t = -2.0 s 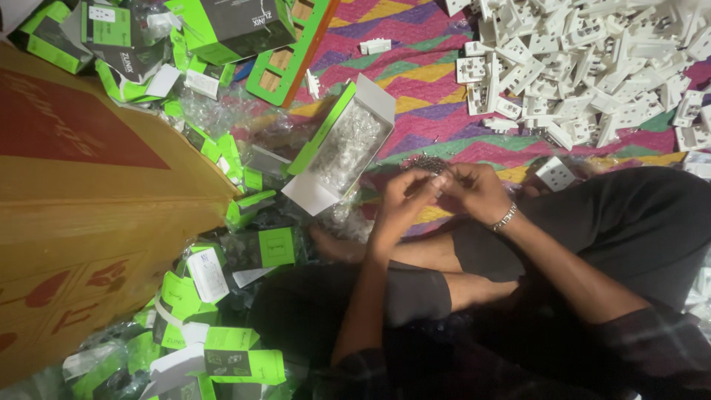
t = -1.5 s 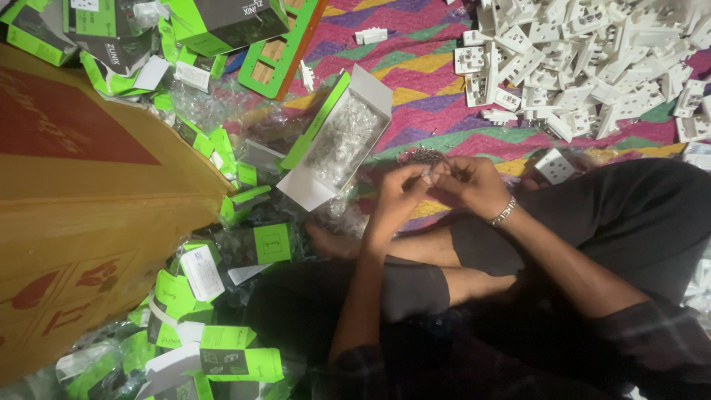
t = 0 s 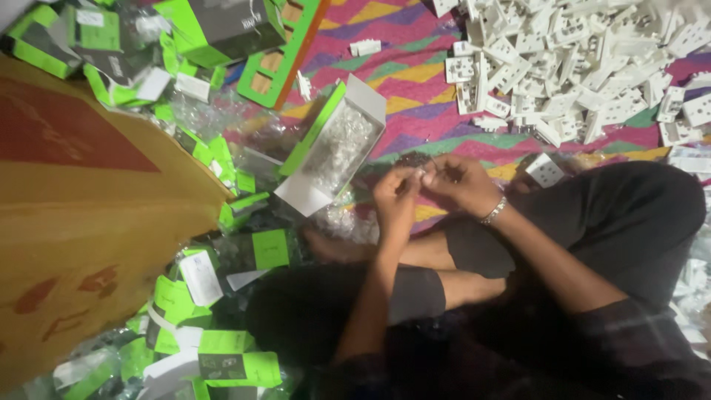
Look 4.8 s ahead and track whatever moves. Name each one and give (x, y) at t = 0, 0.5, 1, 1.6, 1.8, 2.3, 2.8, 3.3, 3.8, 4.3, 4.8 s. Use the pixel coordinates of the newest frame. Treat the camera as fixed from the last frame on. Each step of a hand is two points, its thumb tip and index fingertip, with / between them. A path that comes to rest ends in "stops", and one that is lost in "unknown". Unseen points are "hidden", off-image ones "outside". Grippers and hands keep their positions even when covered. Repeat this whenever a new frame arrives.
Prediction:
small thin metal cutting tool: hidden hidden hidden hidden hidden (464, 141) (450, 154) (451, 152) (434, 171) (416, 191) (433, 178)
left hand: (419, 178)/(420, 174) (419, 173)/(423, 179) (416, 173)/(420, 177) (427, 154)/(433, 160) (427, 158)/(435, 164) (410, 175)/(408, 177) (417, 187)/(405, 183) (422, 178)/(419, 170) (348, 163)/(342, 161) (335, 154)/(337, 159) (389, 182)/(387, 175)
right hand: (429, 182)/(428, 176) (426, 183)/(424, 183) (422, 190)/(426, 192) (440, 175)/(442, 174) (443, 176)/(443, 173) (454, 159)/(456, 155) (448, 170)/(448, 168) (453, 169)/(446, 163) (406, 220)/(390, 205) (416, 202)/(407, 187) (412, 187)/(407, 183)

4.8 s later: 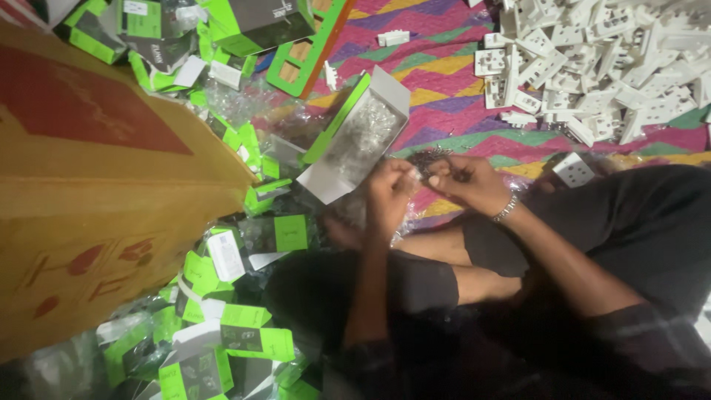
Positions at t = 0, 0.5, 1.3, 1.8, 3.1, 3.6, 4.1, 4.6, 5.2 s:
small thin metal cutting tool: (458, 173) hidden hidden hidden hidden hidden hidden (414, 227) (422, 202)
small clear screw packet: (414, 176) (443, 167) (443, 173) (437, 170) (446, 169) (478, 236) (432, 167) hidden hidden
left hand: (413, 175)/(411, 168) (438, 170)/(443, 167) (438, 169)/(442, 170) (434, 164)/(437, 161) (450, 173)/(453, 174) (473, 225)/(481, 227) (433, 172)/(431, 150) (345, 184)/(344, 187) (355, 153)/(357, 157)
right hand: (436, 181)/(431, 177) (449, 171)/(447, 176) (464, 151)/(463, 163) (444, 180)/(434, 168) (452, 166)/(446, 162) (543, 114)/(530, 122) (478, 130)/(476, 148) (418, 239)/(401, 220) (421, 214)/(408, 198)

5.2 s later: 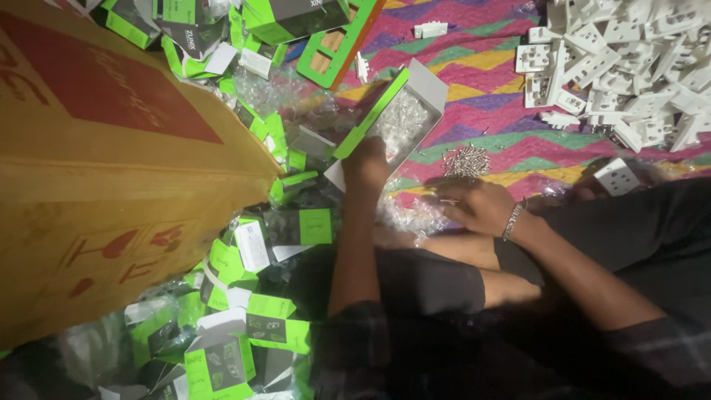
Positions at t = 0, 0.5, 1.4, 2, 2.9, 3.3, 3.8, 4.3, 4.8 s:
small thin metal cutting tool: (447, 201) (478, 177) (466, 196) (490, 162) hidden hidden (485, 151) hidden hidden
small clear screw packet: hidden (447, 172) (450, 170) (451, 169) (463, 165) (488, 182) (467, 162) (496, 200) (466, 163)
left hand: (379, 148)/(380, 152) (439, 173)/(442, 157) (392, 146)/(391, 145) (441, 159)/(438, 160) (455, 164)/(458, 158) (482, 182)/(491, 174) (472, 167)/(476, 167) (504, 212)/(498, 215) (472, 169)/(464, 145)
right hand: (445, 213)/(432, 196) (452, 184)/(450, 184) (443, 199)/(438, 188) (465, 168)/(462, 167) (469, 173)/(467, 165) (507, 131)/(497, 137) (477, 163)/(466, 160) (514, 136)/(510, 145) (516, 118)/(511, 139)

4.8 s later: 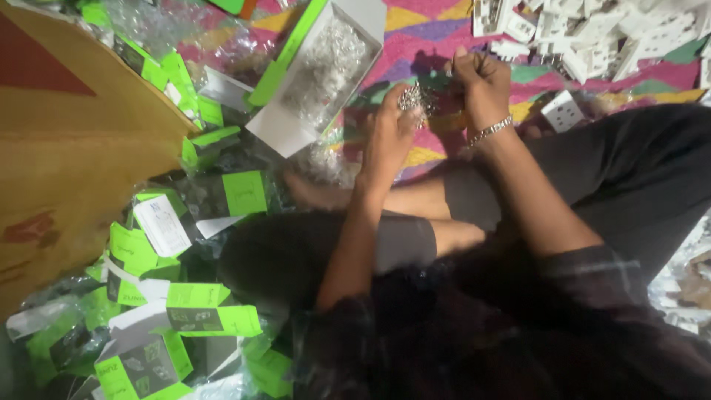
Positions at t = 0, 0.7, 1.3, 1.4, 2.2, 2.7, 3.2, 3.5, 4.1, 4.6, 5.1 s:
open green and white carton of screw packets: (321, 72) (320, 57) (319, 57) (316, 53) (317, 61) stops
small thin metal cutting tool: hidden (378, 175) (388, 143) (387, 142) (431, 98) (431, 100) (420, 94) (422, 96) hidden hidden hidden
small clear screw packet: hidden hidden hidden hidden (394, 106) (402, 99) (404, 98) (397, 102) (396, 106) (405, 117) (406, 102)
left hand: (416, 111)/(406, 84) (314, 105)/(306, 106) (308, 103)/(313, 105) (307, 100)/(308, 99) (391, 108)/(389, 93) (400, 102)/(405, 108) (397, 100)/(403, 111) (396, 102)/(399, 102) (391, 99)/(395, 99) (395, 110)/(401, 101) (403, 103)/(400, 99)
right hand: (459, 48)/(454, 74) (377, 195)/(367, 169) (381, 153)/(367, 138) (381, 151)/(368, 137) (404, 108)/(399, 107) (408, 105)/(406, 107) (403, 102)/(407, 110) (403, 106)/(406, 110) (403, 115)/(398, 87) (405, 123)/(388, 100) (408, 107)/(393, 93)

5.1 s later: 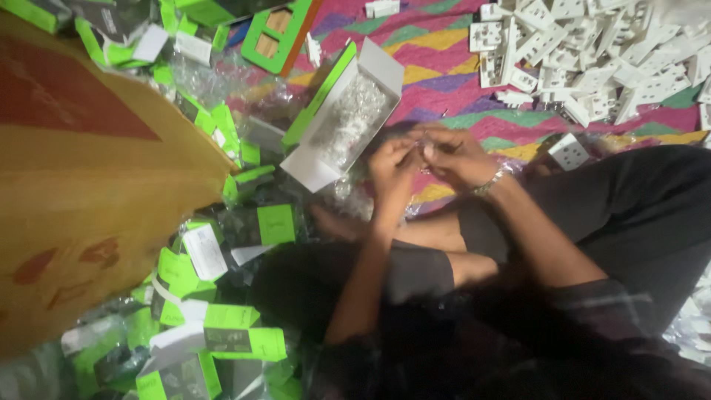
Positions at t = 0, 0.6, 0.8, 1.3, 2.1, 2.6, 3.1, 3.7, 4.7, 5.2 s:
small thin metal cutting tool: hidden hidden hidden hidden (398, 198) (430, 184) (418, 175) (416, 170) (451, 149) (456, 143)
small clear screw packet: (423, 146) (450, 195) (433, 173) (418, 152) hidden hidden hidden hidden hidden hidden
small clear screw packet: hidden hidden hidden hidden hidden hidden hidden hidden (396, 149) (430, 150)
left hand: (421, 147)/(417, 143) (447, 203)/(454, 203) (437, 175)/(444, 168) (419, 158)/(413, 126) (355, 182)/(347, 183) (347, 134)/(346, 138) (342, 129)/(343, 130) (340, 129)/(334, 134) (402, 147)/(401, 155) (425, 155)/(427, 151)
right hand: (425, 150)/(411, 138) (471, 101)/(467, 114) (473, 97)/(467, 115) (458, 104)/(450, 119) (398, 213)/(383, 182) (422, 197)/(404, 177) (411, 188)/(398, 172) (410, 184)/(401, 162) (428, 157)/(428, 159) (435, 151)/(436, 152)

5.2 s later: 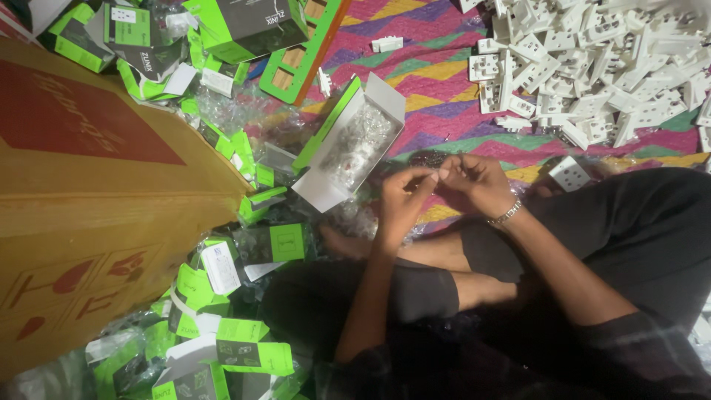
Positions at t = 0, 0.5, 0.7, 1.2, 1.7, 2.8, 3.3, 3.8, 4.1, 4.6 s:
small thin metal cutting tool: (462, 167) (467, 165) (451, 161) (429, 176) (436, 172) hidden hidden (464, 159) (471, 150) (483, 135)
small clear screw packet: (437, 173) (437, 170) (422, 169) (420, 169) (429, 170) (449, 191) (437, 176) (446, 178) (468, 206) (429, 182)
left hand: (432, 179)/(435, 174) (435, 175)/(438, 168) (421, 172)/(425, 169) (420, 167)/(424, 165) (425, 168)/(428, 165) (453, 193)/(454, 182) (437, 183)/(440, 175) (446, 186)/(453, 194) (476, 211)/(478, 206) (434, 181)/(430, 182)
right hand: (442, 174)/(443, 176) (446, 170)/(446, 174) (444, 169)/(441, 165) (444, 189)/(433, 169) (444, 180)/(435, 165) (462, 145)/(452, 141) (440, 175)/(440, 183) (451, 161)/(446, 167) (482, 130)/(480, 151) (468, 137)/(465, 157)

